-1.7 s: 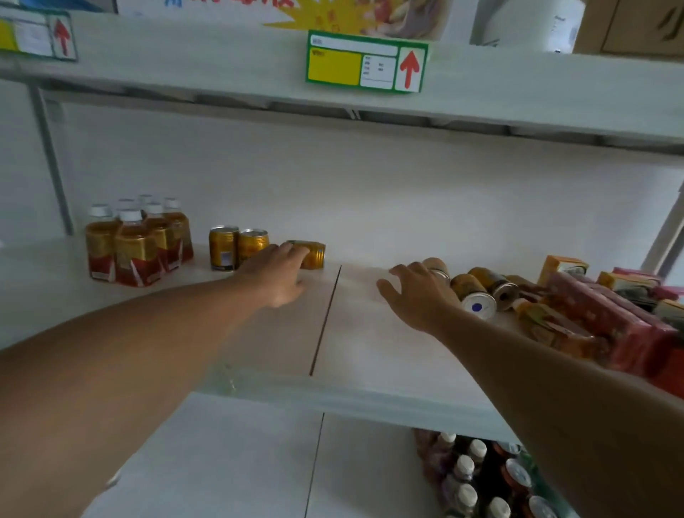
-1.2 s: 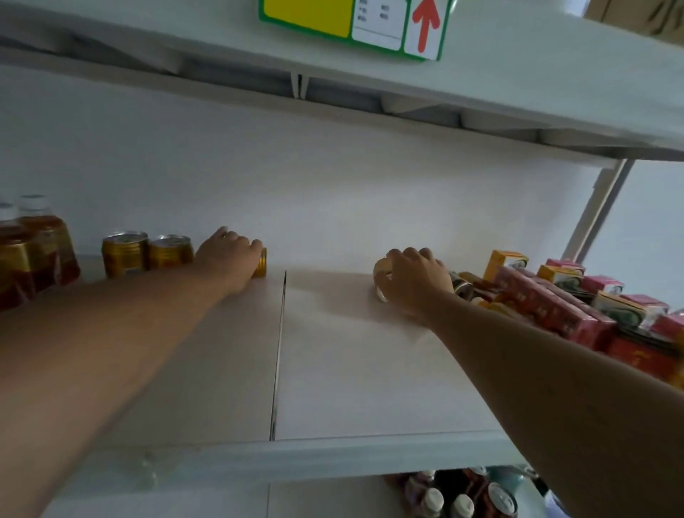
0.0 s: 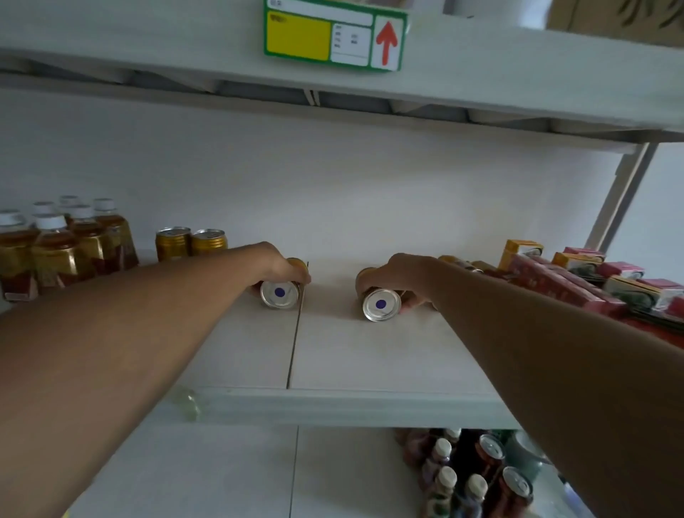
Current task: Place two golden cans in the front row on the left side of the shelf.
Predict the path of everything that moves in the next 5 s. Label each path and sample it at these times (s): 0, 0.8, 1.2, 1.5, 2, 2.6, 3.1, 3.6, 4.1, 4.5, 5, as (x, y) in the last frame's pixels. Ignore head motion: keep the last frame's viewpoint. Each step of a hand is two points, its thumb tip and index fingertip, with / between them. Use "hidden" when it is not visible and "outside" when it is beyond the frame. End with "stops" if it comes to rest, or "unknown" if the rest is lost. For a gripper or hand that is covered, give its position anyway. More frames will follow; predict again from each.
golden can: (283, 287) (247, 333) (166, 350) (60, 348) (40, 349) (114, 278) (153, 274) (165, 266) stops
golden can: (377, 297) (390, 325) (330, 318) (240, 340) (185, 338) (202, 275) (207, 275) (199, 266) stops
left hand: (311, 280)/(274, 275) (277, 334)/(248, 326) (197, 351)/(169, 324) (82, 349)/(59, 322) (56, 351)/(37, 326) (135, 283)/(101, 256) (167, 280)/(146, 260) (163, 273)/(159, 262) (163, 278)/(149, 257) (160, 279)/(148, 260) (158, 285)/(143, 254)
right hand: (364, 295)/(376, 299) (361, 339)/(387, 290) (298, 331)/(338, 267) (209, 347)/(268, 288) (159, 351)/(221, 290) (187, 292)/(217, 253) (193, 292)/(217, 262) (185, 283)/(212, 266) (188, 285)/(217, 267) (190, 285)/(217, 268) (187, 279)/(217, 265)

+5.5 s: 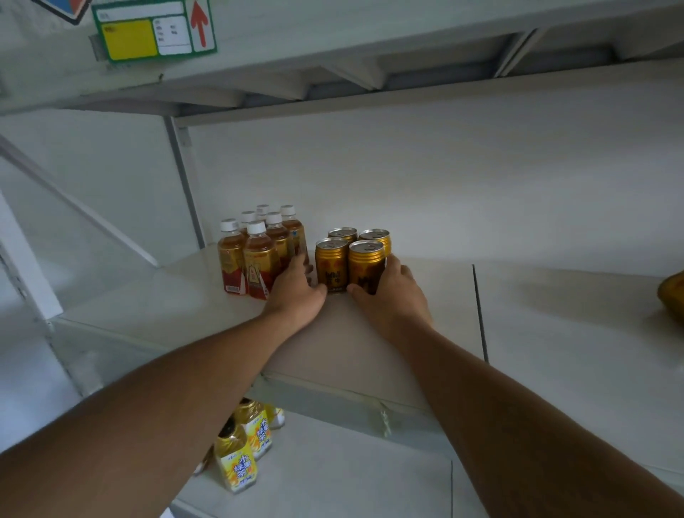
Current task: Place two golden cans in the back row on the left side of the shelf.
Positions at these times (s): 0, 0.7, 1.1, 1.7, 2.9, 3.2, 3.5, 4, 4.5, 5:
golden can: (673, 296) (673, 296) (673, 296) (673, 296) outside (575, 279) (546, 278) (560, 279) (548, 267) (491, 307)
golden can: outside outside outside outside outside outside (677, 291) (658, 308) (629, 287) (578, 301)
left hand: (323, 283)/(306, 250) (316, 330)/(305, 284) (439, 397)/(411, 323) outside/(648, 314) outside/(681, 299) (608, 303)/(567, 288) (578, 295)/(534, 286) (590, 296)/(548, 290) (585, 282)/(528, 250) (563, 333)/(480, 287)
right hand: (352, 285)/(383, 263) (397, 325)/(438, 275) (677, 467)/outside outside outside outside outside (660, 310)/outside (633, 296)/(671, 283) (629, 333)/(657, 289)

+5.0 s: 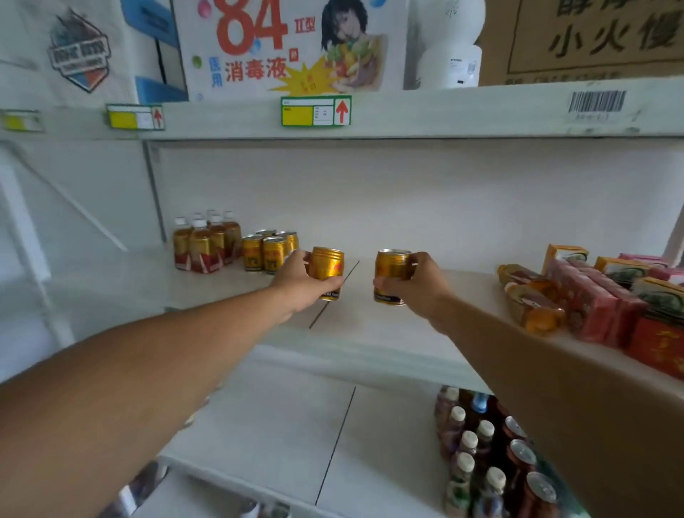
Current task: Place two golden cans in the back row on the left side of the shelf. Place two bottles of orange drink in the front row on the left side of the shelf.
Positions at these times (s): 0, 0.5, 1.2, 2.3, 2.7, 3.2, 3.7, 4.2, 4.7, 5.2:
golden can: (326, 272) (245, 296) (121, 290) (207, 268) (224, 263) (238, 258) stops
golden can: (392, 277) (344, 292) (233, 289) (264, 265) stops
left hand: (344, 279)/(317, 259) (266, 304)/(234, 278) (141, 295)/(126, 276) (220, 274)/(203, 257) (234, 274)/(223, 255) (242, 270)/(236, 251) (243, 266)/(233, 241) (231, 270)/(229, 250) (200, 281)/(198, 263) (253, 286)/(251, 261)
right hand: (375, 280)/(401, 261) (325, 301)/(353, 273) (205, 299)/(241, 273) (252, 271)/(268, 259) (253, 271)/(269, 261) (251, 267)/(269, 268) (251, 272)/(270, 269) (246, 250)/(280, 240) (254, 277)/(284, 250) (270, 289)/(305, 265)

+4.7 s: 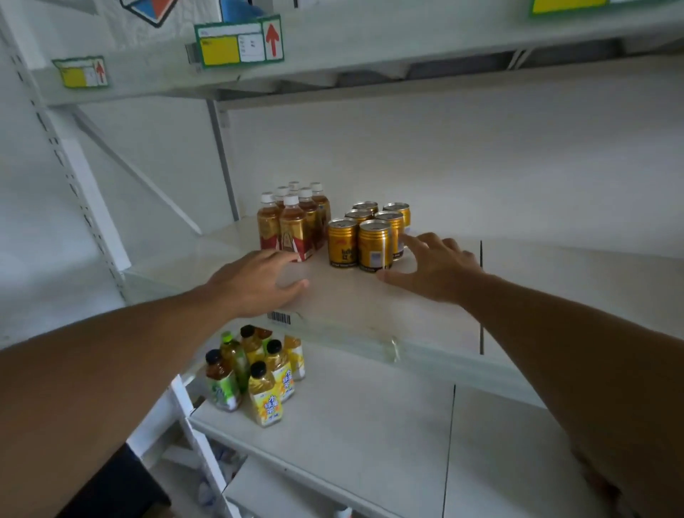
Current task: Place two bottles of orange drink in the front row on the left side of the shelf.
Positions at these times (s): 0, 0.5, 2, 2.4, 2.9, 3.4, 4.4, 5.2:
orange drink bottle: outside outside outside outside outside outside (613, 299) (411, 267)
orange drink bottle: outside outside outside outside outside outside outside (529, 275)
left hand: (310, 279)/(297, 252) (396, 292)/(374, 252) outside outside/(670, 284) outside outside (670, 316)/(624, 306) (446, 284)/(410, 261)
right hand: (377, 273)/(400, 233) (418, 296)/(447, 257) outside outside outside outside outside (537, 289)/(551, 264)

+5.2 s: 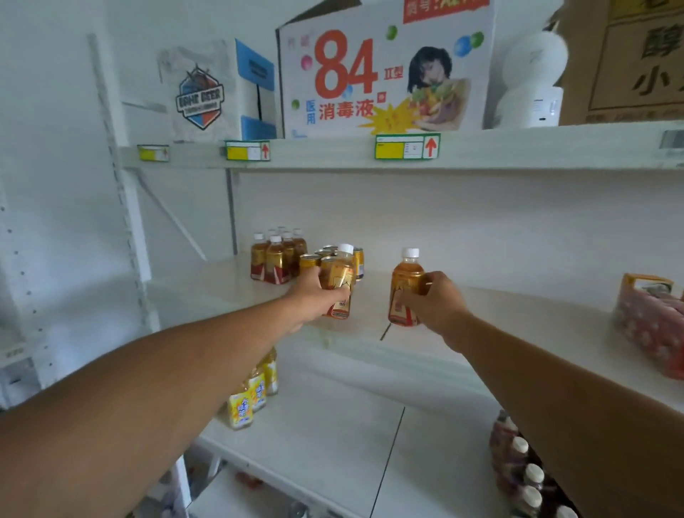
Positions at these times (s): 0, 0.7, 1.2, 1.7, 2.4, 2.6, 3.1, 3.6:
orange drink bottle: (339, 282) (185, 274) (191, 256) (204, 264) (231, 264) (240, 262) stops
orange drink bottle: (406, 288) (269, 281) (263, 265) stops
left hand: (350, 288)/(334, 276) (191, 284)/(182, 270) (194, 265)/(189, 252) (207, 270)/(202, 258) (231, 272)/(228, 258) (239, 271)/(238, 259) (240, 269)/(241, 256) (241, 270)/(243, 255)
right hand: (402, 294)/(417, 282) (267, 287)/(278, 271) (262, 273)/(270, 258) (261, 273)/(269, 264) (253, 272)/(269, 260) (254, 273)/(272, 260) (255, 271)/(275, 261) (257, 270)/(281, 257)

